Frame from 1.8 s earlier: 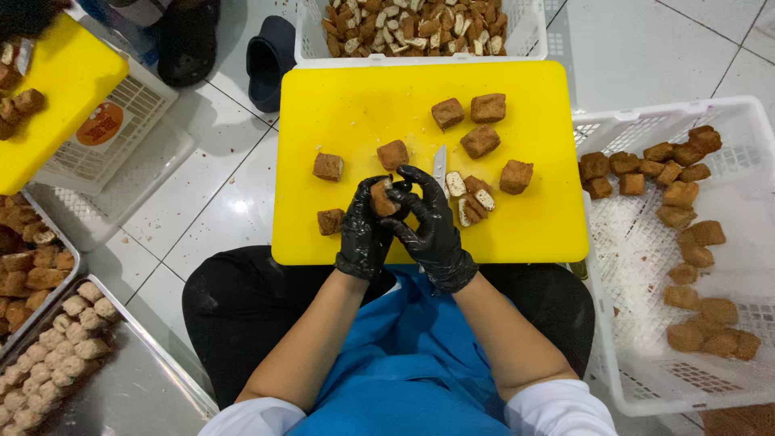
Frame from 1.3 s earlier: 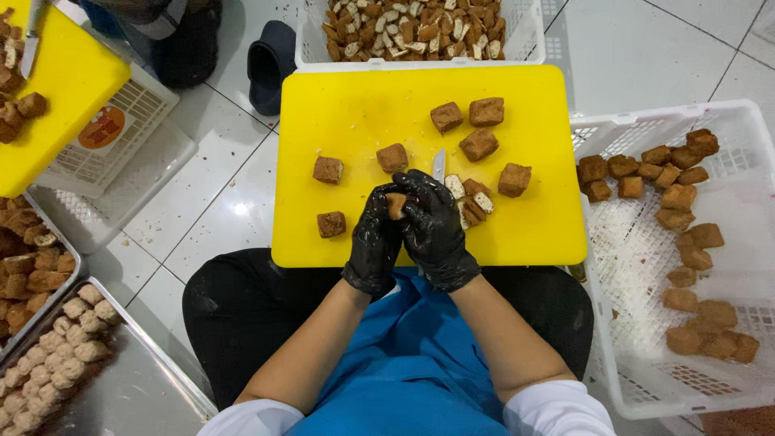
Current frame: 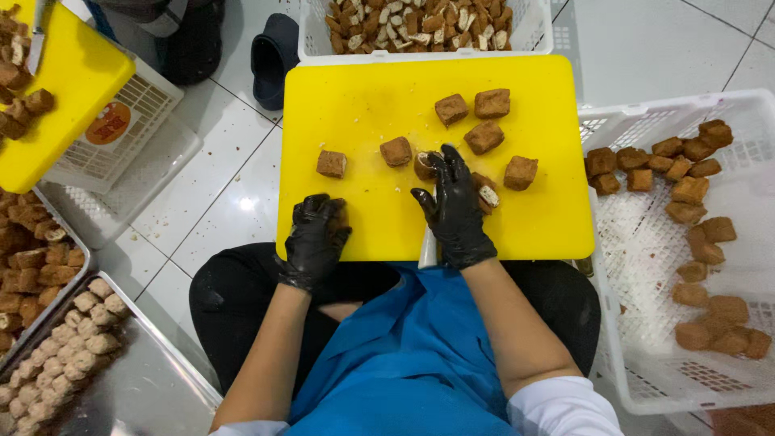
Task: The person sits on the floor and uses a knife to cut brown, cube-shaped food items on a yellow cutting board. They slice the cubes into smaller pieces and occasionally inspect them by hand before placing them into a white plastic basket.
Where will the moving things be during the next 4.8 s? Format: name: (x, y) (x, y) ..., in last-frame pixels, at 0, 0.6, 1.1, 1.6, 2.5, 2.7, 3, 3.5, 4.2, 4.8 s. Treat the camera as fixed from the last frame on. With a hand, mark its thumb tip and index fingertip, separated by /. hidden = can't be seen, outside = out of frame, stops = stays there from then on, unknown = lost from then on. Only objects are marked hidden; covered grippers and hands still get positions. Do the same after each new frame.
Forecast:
brown fried tofu cube: (425, 165) (425, 165) (425, 165) (425, 165) (425, 165) (425, 165) (425, 165) (425, 165) (397, 178) (136, 347)
brown fried tofu cube: (338, 217) (378, 213) (390, 206) (399, 194) (399, 194) (399, 194) (399, 194) (399, 194) hidden hidden
brown fried tofu cube: (332, 163) (332, 163) (332, 163) (332, 163) (386, 214) (390, 212) (395, 214) (363, 184) hidden hidden
brown fried tofu cube: (396, 151) (396, 151) (396, 151) (396, 151) (396, 151) (396, 151) (396, 151) (396, 151) (235, 264) (140, 331)
left hand: (345, 220)/(336, 192) (364, 198)/(386, 190) (371, 198)/(392, 185) (347, 179)/(335, 150) (367, 196)/(388, 195) (378, 192)/(400, 193) (387, 204)/(401, 193) (365, 175)/(357, 148) (408, 173)/(406, 164) (101, 330)/(116, 320)
right hand: (418, 189)/(432, 160) (383, 225)/(385, 206) (394, 222)/(390, 199) (400, 212)/(407, 188) (385, 235)/(384, 209) (389, 229)/(385, 206) (393, 227)/(389, 202) (422, 193)/(417, 172) (469, 170)/(466, 152) (463, 171)/(460, 161)

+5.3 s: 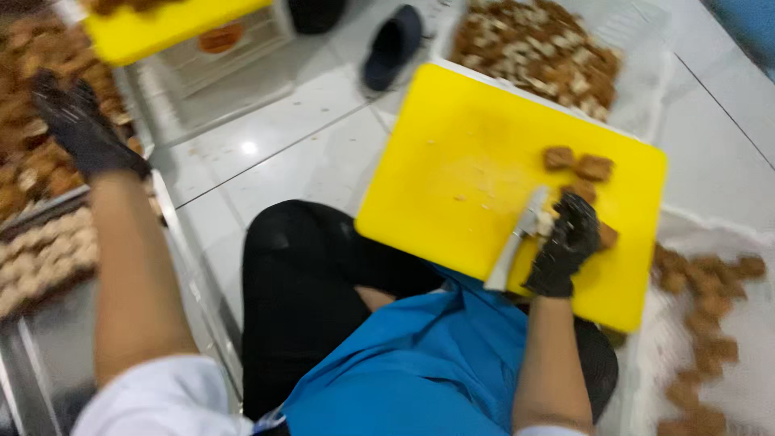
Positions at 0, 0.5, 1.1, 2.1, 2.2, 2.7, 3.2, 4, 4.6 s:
small steel knife: (517, 236) (537, 237) (494, 230) (502, 230) (502, 231) (493, 237) (489, 254) (520, 241) (512, 242)
brown fried tofu cube: (558, 159) (558, 159) (478, 180) (488, 208) (488, 209) (492, 210) (482, 207) stops
brown fried tofu cube: (581, 191) (581, 191) (581, 191) (581, 191) (581, 191) (581, 191) (581, 191) (493, 222) (495, 227)
left hand: (54, 94)/(60, 77) (566, 176)/(579, 138) (473, 195)/(470, 162) (478, 211)/(481, 198) (477, 210)/(482, 197) (477, 206)/(479, 197) (511, 196)/(509, 172) (488, 227)/(495, 208) (488, 229)/(494, 214)
right hand: (560, 218)/(564, 203) (502, 265)/(536, 242) (494, 251)/(496, 242) (497, 266)/(511, 234) (497, 265)/(510, 232) (499, 291)/(504, 248) (485, 288)/(498, 257) (507, 287)/(526, 252) (505, 289)/(520, 254)

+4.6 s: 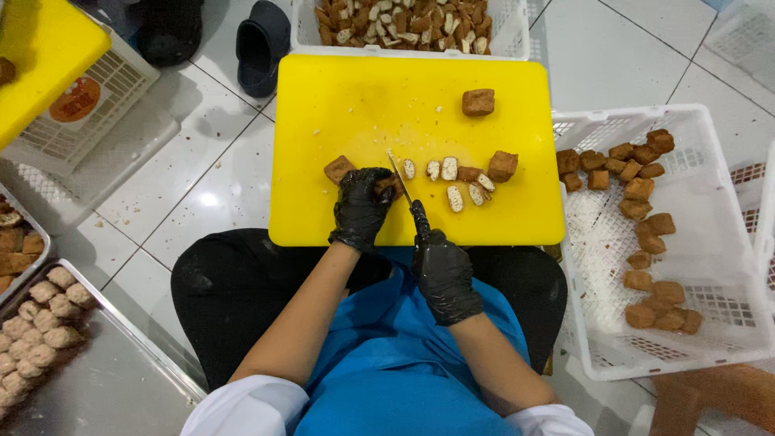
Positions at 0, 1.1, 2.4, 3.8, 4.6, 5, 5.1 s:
small steel knife: (407, 196) (407, 223) (414, 216) (421, 219) (415, 219) (408, 213) (415, 227)
brown fried tofu cube: (478, 102) (478, 102) (478, 102) (436, 141) (391, 196) stops
brown fried tofu cube: (387, 188) hidden (332, 169) stops
brown fried tofu cube: (503, 166) (503, 166) (390, 198) (371, 183) stops
left hand: (389, 191)/(388, 176) (376, 176)/(370, 155) (397, 204)/(394, 187) (437, 151)/(435, 129) (395, 199)/(395, 184) (395, 199)/(394, 182) (396, 206)/(394, 182)
right hand: (420, 241)/(419, 204) (423, 273)/(419, 236) (423, 261)/(427, 222) (428, 262)/(429, 222) (423, 262)/(427, 227) (415, 261)/(416, 217) (423, 281)/(426, 237)

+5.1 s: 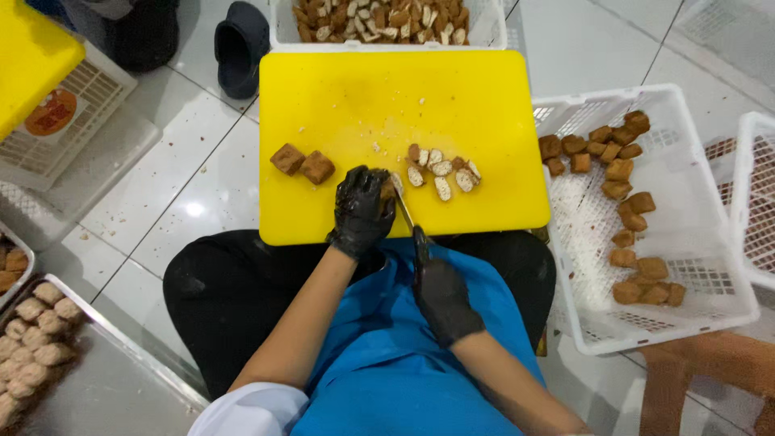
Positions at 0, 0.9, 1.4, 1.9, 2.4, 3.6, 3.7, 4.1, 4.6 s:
small steel knife: (409, 219) hidden hidden hidden hidden (394, 147) stops
brown fried tofu cube: (385, 189) (400, 163) (407, 161) (406, 162) (407, 166) (363, 121) stops
brown fried tofu cube: (364, 175) (364, 175) (364, 175) (364, 175) (364, 175) (368, 180) (365, 172) (384, 171) (390, 172)
left hand: (389, 198)/(387, 175) (374, 152)/(391, 153) (384, 158)/(401, 149) (376, 160)/(398, 155) (377, 158)/(400, 156) (365, 200)/(362, 168) (366, 190)/(358, 164) (359, 168)/(375, 170) (389, 186)/(388, 166)
right hand: (420, 272)/(421, 229) (401, 182)/(405, 159) (404, 180)/(402, 160) (403, 178)/(410, 152) (405, 182)/(404, 154) (409, 170)/(410, 153) (399, 178)/(400, 161) (381, 194)/(388, 164) (385, 194)/(389, 167)

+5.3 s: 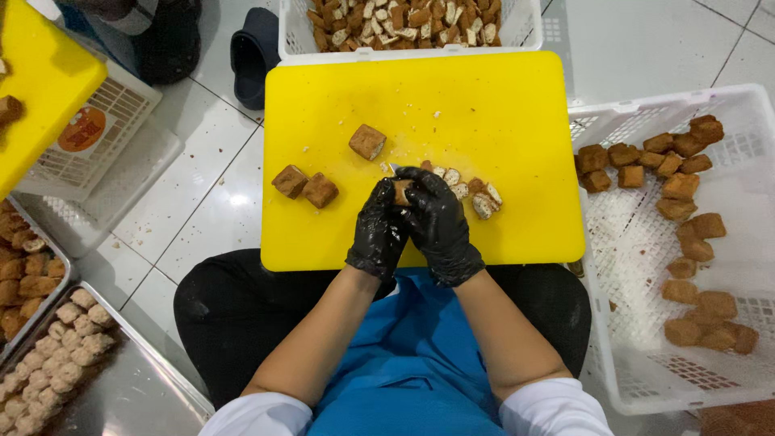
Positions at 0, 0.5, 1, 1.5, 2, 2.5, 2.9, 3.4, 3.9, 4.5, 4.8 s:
brown fried tofu cube: (289, 182) (289, 182) (289, 182) (289, 182) (289, 182) (289, 182) (289, 182) (330, 193) (370, 204) (389, 213) (397, 206)
brown fried tofu cube: (320, 190) (324, 187) (379, 207) (384, 210) (391, 201) (392, 202) (395, 202) (355, 185) stops
brown fried tofu cube: (402, 193) (385, 194) (385, 194) (385, 194) (385, 194) (385, 194) (385, 194) (385, 194) hidden hidden hidden
left hand: (384, 186)/(399, 178) (336, 192)/(319, 161) (353, 187)/(383, 190) (369, 189)/(388, 183) (370, 194)/(395, 186) (368, 192)/(392, 182) (383, 208)/(383, 188) (338, 170)/(318, 143) (352, 192)/(375, 189) (372, 192)/(396, 189) (373, 198)/(391, 185)
right hand: (401, 209)/(400, 189) (409, 194)/(406, 174) (379, 234)/(380, 197) (380, 232)/(384, 205) (387, 221)/(392, 195) (389, 220)/(388, 194) (396, 220)/(386, 196) (414, 195)/(412, 177) (378, 235)/(381, 202) (389, 230)/(384, 202) (393, 224)/(387, 200)

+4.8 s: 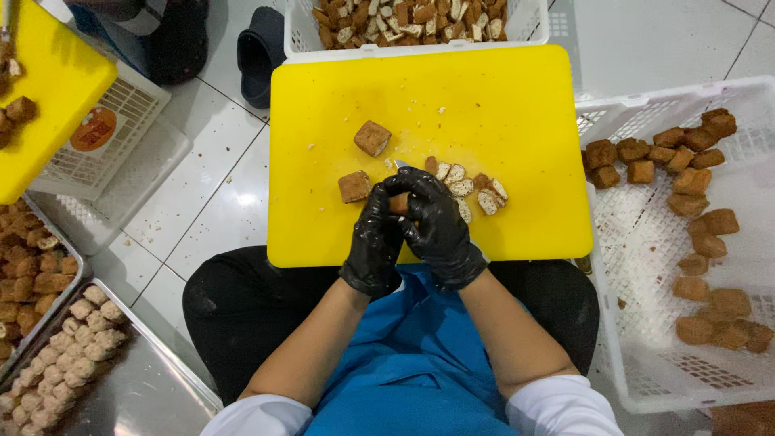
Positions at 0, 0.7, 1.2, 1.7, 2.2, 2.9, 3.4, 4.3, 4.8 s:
small steel knife: (402, 166) (402, 166) (402, 166) (402, 166) (402, 166) (402, 166) (402, 166) (465, 217) (555, 156)
brown fried tofu cube: (372, 138) (372, 138) (372, 138) (372, 138) (247, 223) (87, 332) hidden hidden hidden
pile of tofu slices: (466, 190) (466, 190) (466, 190) (466, 190) (466, 190) (466, 190) (466, 190) (466, 190) (449, 232)
left hand: (376, 196)/(394, 183) (374, 193)/(394, 185) (406, 209)/(407, 186) (412, 215)/(398, 179) (400, 167)/(399, 137) (109, 308)/(124, 309) (48, 274)/(49, 275) (350, 180)/(336, 159) (354, 180)/(342, 161)
right hand: (395, 222)/(390, 197) (392, 227)/(391, 204) (400, 218)/(395, 202) (455, 173)/(453, 157) (513, 159)/(537, 133) (522, 153)/(536, 150) (528, 158)/(538, 155) (478, 229)/(486, 207) (472, 188)/(507, 151)

